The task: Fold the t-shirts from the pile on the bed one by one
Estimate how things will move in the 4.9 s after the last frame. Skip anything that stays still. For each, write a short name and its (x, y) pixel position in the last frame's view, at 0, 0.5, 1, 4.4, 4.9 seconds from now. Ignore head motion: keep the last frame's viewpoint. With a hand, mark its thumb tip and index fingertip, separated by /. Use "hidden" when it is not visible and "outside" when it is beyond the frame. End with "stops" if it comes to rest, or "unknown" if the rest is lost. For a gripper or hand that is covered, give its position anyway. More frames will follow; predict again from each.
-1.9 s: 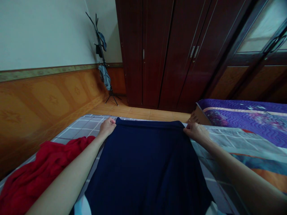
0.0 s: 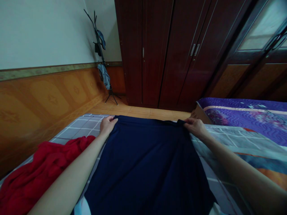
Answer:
navy t-shirt with white and light blue trim: (148, 175) (148, 176) (147, 177) (156, 212) (150, 205)
left hand: (117, 119)/(116, 120) (134, 130)/(136, 124) (132, 132)/(132, 123) (85, 183)/(85, 185) (83, 188)/(84, 191)
right hand: (185, 124)/(182, 124) (163, 134)/(161, 126) (167, 134)/(168, 125) unknown

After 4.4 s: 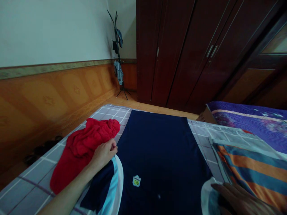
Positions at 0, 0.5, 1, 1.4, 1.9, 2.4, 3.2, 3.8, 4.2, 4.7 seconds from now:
navy t-shirt with white and light blue trim: (159, 170) (156, 165) (156, 171) (159, 183) (162, 185) (162, 187) (162, 180) (161, 179) (162, 180) (161, 182)
left hand: (115, 146)/(114, 148) (114, 149)/(114, 151) (113, 158)/(109, 158) (106, 168)/(107, 164) (101, 176)/(101, 166) (104, 178)/(106, 160) (123, 154)/(127, 147) (123, 164)/(120, 164) (122, 174)/(119, 174) outside

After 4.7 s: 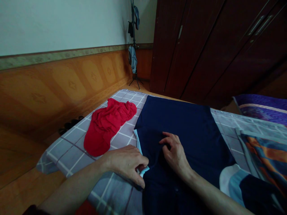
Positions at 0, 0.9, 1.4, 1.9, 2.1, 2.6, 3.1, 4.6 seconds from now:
navy t-shirt with white and light blue trim: (182, 158) (182, 156) (182, 155) (183, 154) (182, 153) (180, 151) (177, 149) (173, 145)
left hand: (143, 187)/(139, 174) (140, 170)/(153, 168) (147, 179)/(153, 176) (152, 172)/(149, 174) (154, 159)/(152, 158) (152, 179)/(156, 141) (187, 209)/(207, 179) (203, 162)/(211, 155)
right hand: (166, 145)/(160, 143) (167, 141)/(163, 139) (162, 153)/(153, 151) (156, 151)/(154, 139) (156, 151)/(153, 140) (162, 150)/(156, 139) outside outside

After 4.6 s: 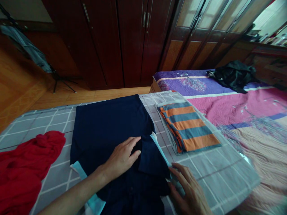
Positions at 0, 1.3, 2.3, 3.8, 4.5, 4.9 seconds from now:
left hand: (139, 150)/(143, 139) (139, 142)/(150, 135) (137, 143)/(147, 133) (140, 141)/(147, 132) (139, 139)/(140, 129) (139, 138)/(138, 124)
right hand: (172, 182)/(168, 169) (169, 189)/(159, 181) (161, 193)/(148, 186) (157, 133)/(155, 132) (147, 147)/(143, 133) (143, 159)/(139, 138)

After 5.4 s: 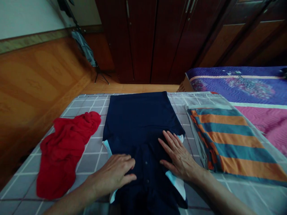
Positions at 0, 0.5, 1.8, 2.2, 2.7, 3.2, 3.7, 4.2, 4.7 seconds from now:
navy t-shirt with white and light blue trim: (143, 143) (143, 146) (142, 146) (142, 147) (144, 161) (143, 158) (143, 130) (142, 133) (143, 144)
left hand: (134, 175)/(131, 170) (107, 193)/(127, 185) (110, 186)/(122, 182) (112, 179)/(122, 181) (110, 205)/(120, 204) (115, 174)/(115, 169) (120, 134)/(121, 128) (113, 143)/(113, 133) (109, 161)/(113, 144)
right hand: (162, 160)/(158, 141) (184, 177)/(166, 165) (180, 178)/(165, 174) (173, 174)/(163, 173) (191, 197)/(176, 198) (172, 172)/(173, 175) (159, 123)/(161, 125) (172, 134)/(173, 126) (188, 156)/(181, 144)

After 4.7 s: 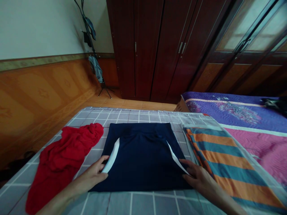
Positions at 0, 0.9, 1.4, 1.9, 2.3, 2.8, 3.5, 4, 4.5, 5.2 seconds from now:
left hand: (109, 173)/(113, 156) (158, 131)/(155, 131) (156, 123)/(152, 125) (158, 128)/(156, 125) (155, 127)/(154, 127) (158, 128)/(157, 128) (164, 134)/(164, 126) (166, 135)/(166, 124) (123, 126)/(123, 128) (126, 152)/(128, 142)
right hand: (185, 173)/(178, 161) (159, 160)/(157, 151) (161, 159)/(158, 149) (166, 154)/(166, 145) (174, 148)/(173, 148) (176, 148)/(174, 145) (158, 164)/(161, 147) (168, 172)/(169, 154) (150, 169)/(147, 152) (131, 127)/(134, 127)

